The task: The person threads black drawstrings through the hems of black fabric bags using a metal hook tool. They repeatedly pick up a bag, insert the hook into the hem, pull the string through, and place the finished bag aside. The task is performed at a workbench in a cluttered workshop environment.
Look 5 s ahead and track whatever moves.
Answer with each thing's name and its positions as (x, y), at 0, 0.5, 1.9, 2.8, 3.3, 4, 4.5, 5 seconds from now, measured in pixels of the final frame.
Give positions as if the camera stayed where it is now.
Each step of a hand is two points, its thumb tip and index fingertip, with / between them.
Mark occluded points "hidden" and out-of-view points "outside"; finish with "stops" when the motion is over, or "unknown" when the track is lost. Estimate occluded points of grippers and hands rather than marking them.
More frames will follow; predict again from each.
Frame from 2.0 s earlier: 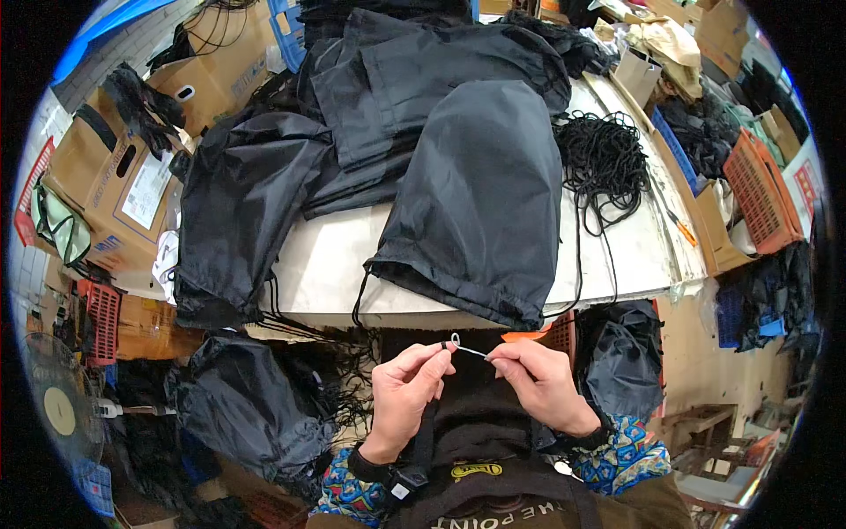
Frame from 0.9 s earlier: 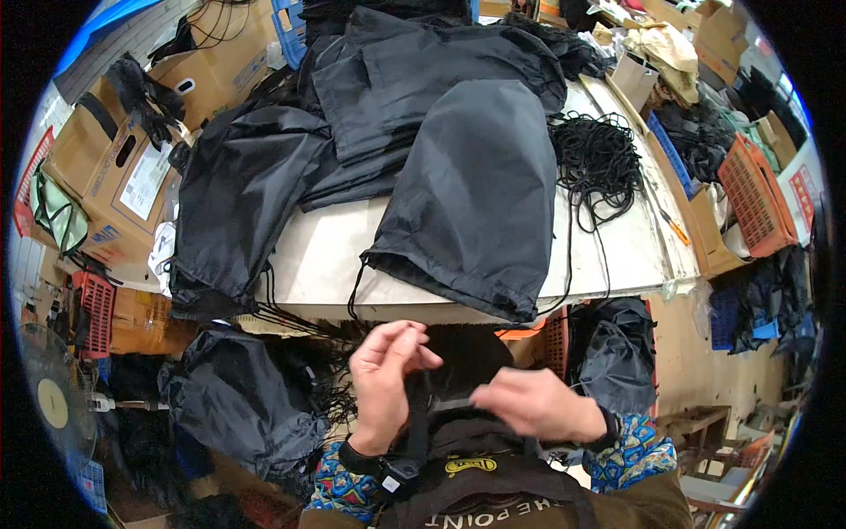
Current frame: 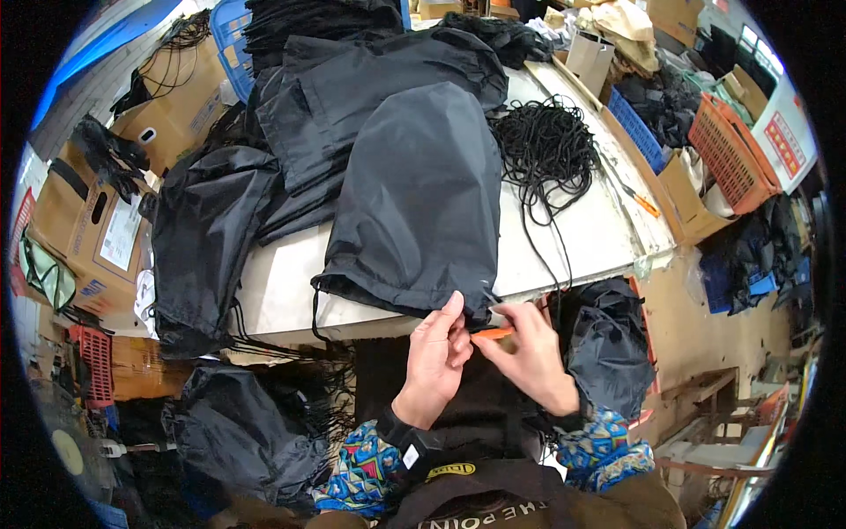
metal hook tool: (496, 300) (447, 303) (497, 322) (289, 180) (709, 235) (456, 281) (459, 295) (464, 327)
black fabric bag: (418, 205) (392, 211) (324, 218) (407, 177) (503, 198) (428, 213) (420, 208) (419, 205)
black drawstring: (485, 317) (460, 317) (484, 300) (346, 262) (551, 288) (469, 285) (464, 318) (466, 330)
left hand: (451, 297)/(453, 320) (418, 311)/(429, 317) (331, 281)/(364, 293) (472, 288)/(477, 293) (415, 296)/(416, 293) (402, 363)/(409, 363) (422, 324)/(424, 328) (419, 319)/(421, 331)
right hand: (481, 338)/(500, 308) (454, 323)/(455, 308) (536, 331)/(533, 322) (488, 320)/(491, 320) (736, 225)/(731, 220) (470, 297)/(469, 286) (470, 312)/(471, 301) (471, 346)/(474, 340)

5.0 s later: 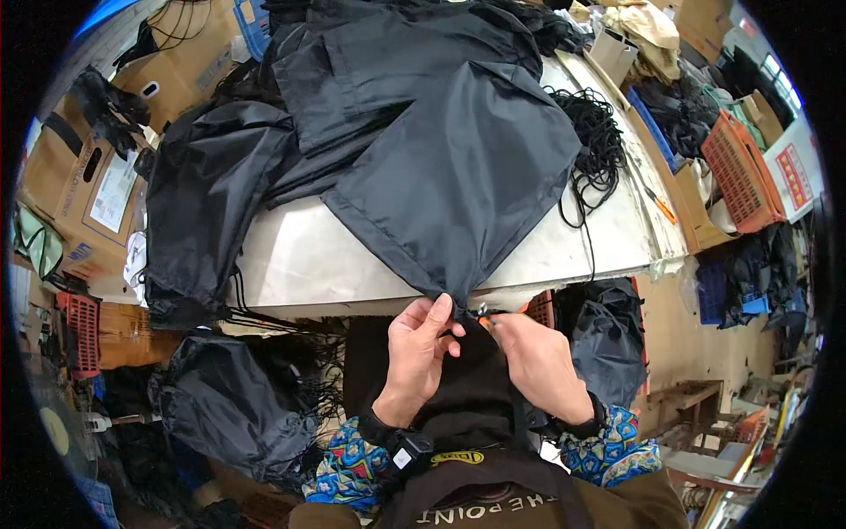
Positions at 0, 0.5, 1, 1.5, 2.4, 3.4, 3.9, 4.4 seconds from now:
metal hook tool: (492, 312) (485, 322) (511, 328) (356, 223) (803, 175) (543, 287) (569, 251) (591, 217)
black fabric bag: (456, 179) (462, 180) (441, 192) (494, 194) (483, 267) (258, 247) (215, 217) (214, 184)
black drawstring: (476, 313) (479, 316) (495, 338) (360, 216) (613, 208) (361, 296) (259, 296) (259, 296)
left hand: (445, 300)/(445, 313) (466, 310)/(461, 319) (462, 289)/(468, 306) (500, 317)/(488, 328) (348, 291)/(336, 291) (146, 277)/(156, 275) (166, 298)/(156, 295) (211, 158)/(194, 140)
right hand: (498, 333)/(501, 327) (486, 335)/(493, 340) (529, 343)/(522, 322) (518, 327)/(516, 333) unknown

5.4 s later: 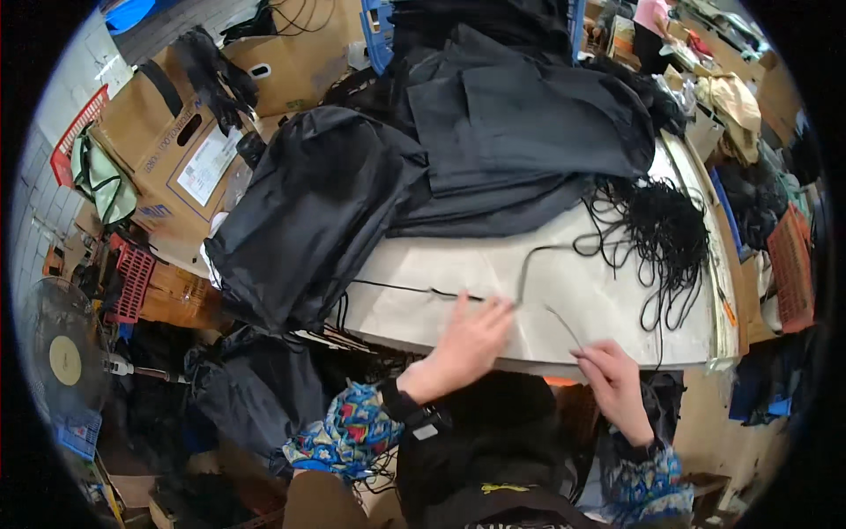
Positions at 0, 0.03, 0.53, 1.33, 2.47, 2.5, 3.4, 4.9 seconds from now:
metal hook tool: (568, 332) (553, 327) (467, 309) (559, 361) (532, 407) (531, 408) (529, 413) (544, 351)
black fabric bag: (553, 122) (553, 122) (553, 122) (553, 122) (553, 122) (553, 122) (553, 122) (552, 245)
black drawstring: (476, 299) (481, 311) (447, 333) (596, 343) (564, 344) (563, 345) (563, 353) (618, 324)
left hand: (499, 337)/(509, 312) (499, 343)/(510, 319) (388, 335)/(384, 325) (527, 380)/(540, 374) (509, 396)/(508, 392) (508, 397)/(507, 392) (504, 400)/(511, 390) (498, 333)/(477, 323)
right hand: (586, 361)/(580, 348) (574, 358)/(566, 344) (492, 337)/(496, 327) (554, 391)/(562, 386) (550, 439)/(537, 426) (551, 439)/(538, 426) (555, 434)/(548, 417) (563, 372)/(561, 357)

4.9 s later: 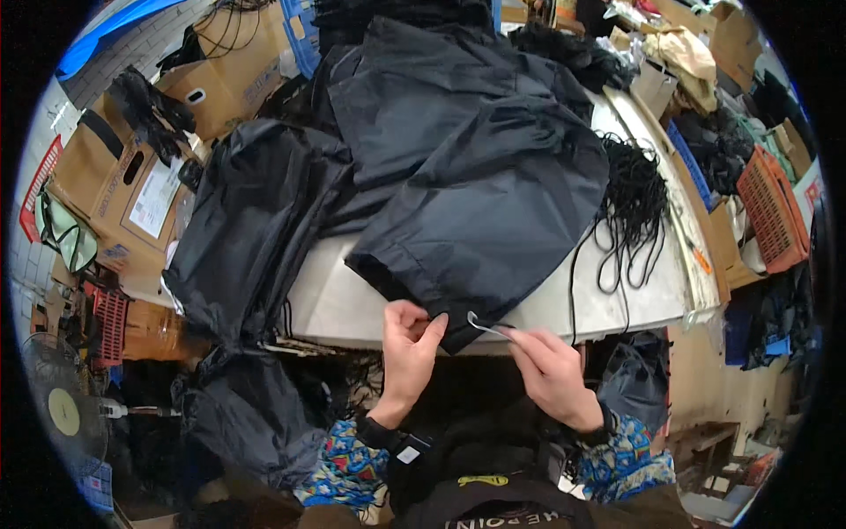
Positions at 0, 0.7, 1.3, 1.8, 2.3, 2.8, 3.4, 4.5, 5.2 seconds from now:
metal hook tool: (492, 329) (520, 344) (541, 385) (607, 433) (552, 382) (396, 230) (755, 309) (549, 367) (539, 359)
black fabric bag: (486, 218) (525, 253) (541, 258) (533, 258) (526, 260) (535, 251) (633, 236) (530, 249) (531, 252)
black drawstring: (572, 291) (575, 330) (534, 373) (592, 324) (605, 340) (392, 227) (762, 310) (325, 270) (328, 270)
left hand: (443, 317)/(420, 309) (512, 361)/(507, 358) (495, 356)/(503, 362) (514, 374)/(517, 380) (527, 368)/(530, 374) (539, 373)/(537, 378) (542, 332)/(545, 315) (519, 362)/(515, 357) (504, 354)/(515, 354)
right hand: (516, 349)/(511, 333) (510, 379)/(513, 369) (545, 397)/(549, 393) (523, 393)/(527, 384) (559, 391)/(556, 376) (554, 377)/(551, 382) (746, 298)/(703, 278) (528, 364)/(529, 360) (534, 368)/(527, 361)

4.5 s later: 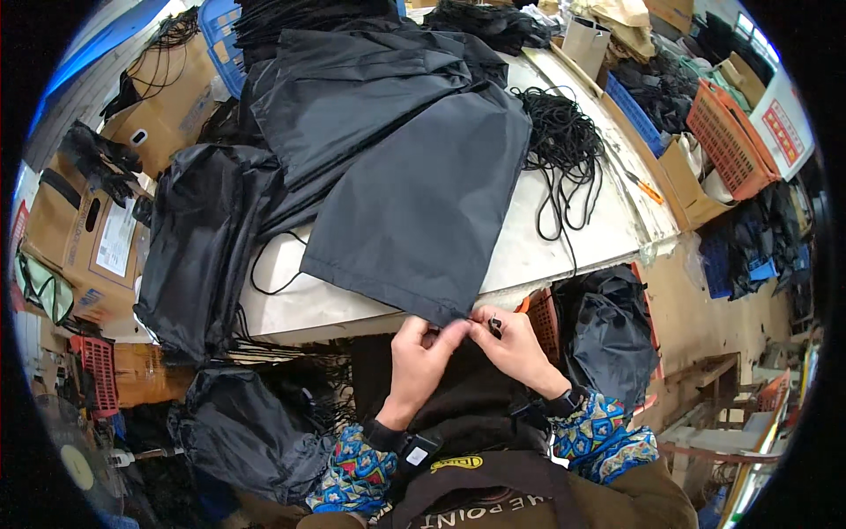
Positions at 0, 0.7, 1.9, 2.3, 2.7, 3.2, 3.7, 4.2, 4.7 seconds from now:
metal hook tool: (494, 324) (477, 317) (512, 332) (503, 353) (481, 332) (369, 138) hidden (560, 274) (561, 185)
black fabric bag: (426, 205) (417, 205) (389, 163) (383, 205) (426, 220) (468, 168) (500, 198) (405, 235) (405, 235)
black drawstring: (256, 271) (255, 269) (458, 310) (453, 326) (304, 281) (344, 228) (717, 210) (530, 280) (479, 289)
left hand: (458, 323)/(455, 320) (438, 318)/(450, 316) (395, 293)/(404, 305) (357, 272)/(371, 281) (439, 308)/(448, 315) (486, 296)/(480, 294) (414, 259)/(432, 272) (510, 287)/(501, 260) (427, 307)/(433, 300)
right hand: (471, 325)/(472, 321) (473, 326)/(465, 321) (536, 346)/(532, 332) (538, 374)/(529, 360) (498, 341)/(492, 341) (487, 239)/(477, 209) unknown

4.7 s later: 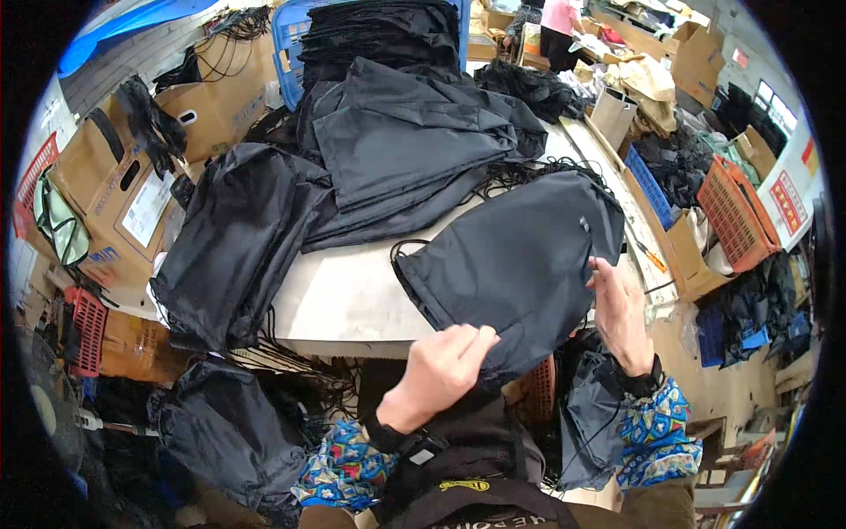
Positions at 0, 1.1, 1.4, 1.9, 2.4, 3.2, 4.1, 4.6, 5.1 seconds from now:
metal hook tool: (590, 249) (505, 261) (443, 267) (590, 325) (648, 300) (485, 390) (475, 384) (457, 449) (522, 399)
black fabric bag: (513, 271) (472, 229) (437, 219) (409, 233) stops
black drawstring: (518, 324) (338, 308) (323, 315) stops
black drawstring: hidden (585, 292) (585, 292) (526, 305) (471, 348) (542, 333) (520, 341) (438, 437) (519, 331)
left hand: (468, 335)/(476, 329) (284, 317)/(277, 304) (403, 329)/(412, 303) (535, 344)/(536, 327) (295, 373)/(313, 351) (452, 374)/(459, 365) (449, 384)/(456, 376) (384, 345)/(386, 342) (447, 326)/(455, 336)
right hand: (610, 278)/(605, 258) (534, 292)/(527, 274) (461, 309)/(471, 287) (544, 330)/(541, 330) (620, 299)/(621, 301) (490, 415)/(479, 414) (497, 408)/(489, 396) (498, 436)/(488, 429) (518, 415)/(509, 429)

